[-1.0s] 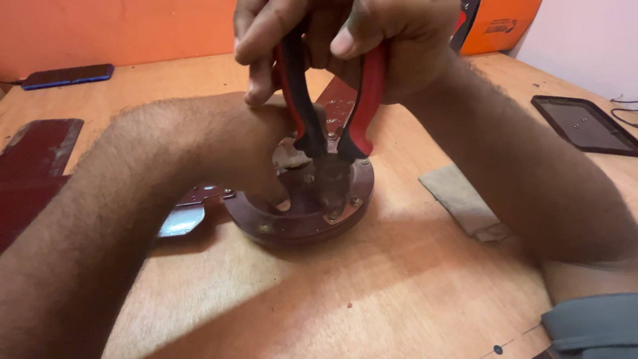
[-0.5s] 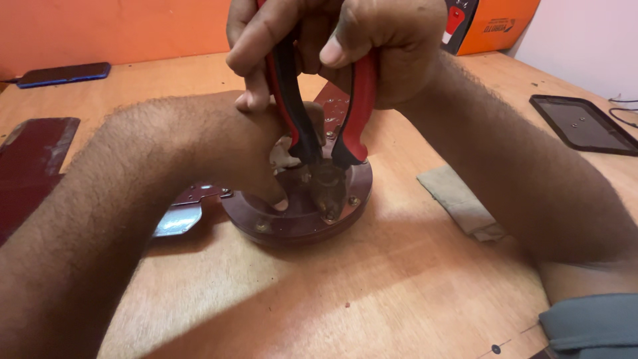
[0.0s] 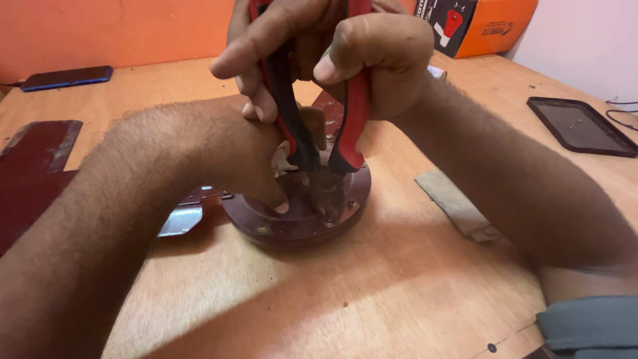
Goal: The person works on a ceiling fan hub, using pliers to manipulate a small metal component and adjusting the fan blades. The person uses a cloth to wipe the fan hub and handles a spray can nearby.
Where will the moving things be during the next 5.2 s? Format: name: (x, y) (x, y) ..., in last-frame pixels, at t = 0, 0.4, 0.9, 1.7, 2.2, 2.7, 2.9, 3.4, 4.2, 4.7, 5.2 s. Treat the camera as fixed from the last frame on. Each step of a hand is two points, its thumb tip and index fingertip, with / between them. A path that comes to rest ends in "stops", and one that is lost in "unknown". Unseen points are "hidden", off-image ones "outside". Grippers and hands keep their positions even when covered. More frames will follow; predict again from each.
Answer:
red and black pliers: (321, 132) (319, 131) (314, 128) (318, 123) (328, 114) (329, 107) (335, 105) (332, 109) (337, 112) (334, 110) (332, 110)
left hand: (275, 214)/(319, 133) (272, 216)/(311, 142) (269, 214)/(317, 143) (265, 212)/(320, 138) (294, 205)/(311, 133) (327, 114)/(270, 107) (309, 109)/(249, 112) (309, 116)/(241, 114) (312, 110)/(261, 108) (296, 116)/(249, 114) (296, 134)/(282, 115)
right hand: (332, 75)/(252, 77) (320, 68)/(313, 67) (302, 84)/(244, 25) (297, 64)/(262, 44) (329, 72)/outside (337, 71)/(333, 84) (346, 73)/(338, 87) (371, 70)/(375, 85) (361, 72)/(370, 90) (338, 62)/(305, 27) (359, 52)/(305, 10)

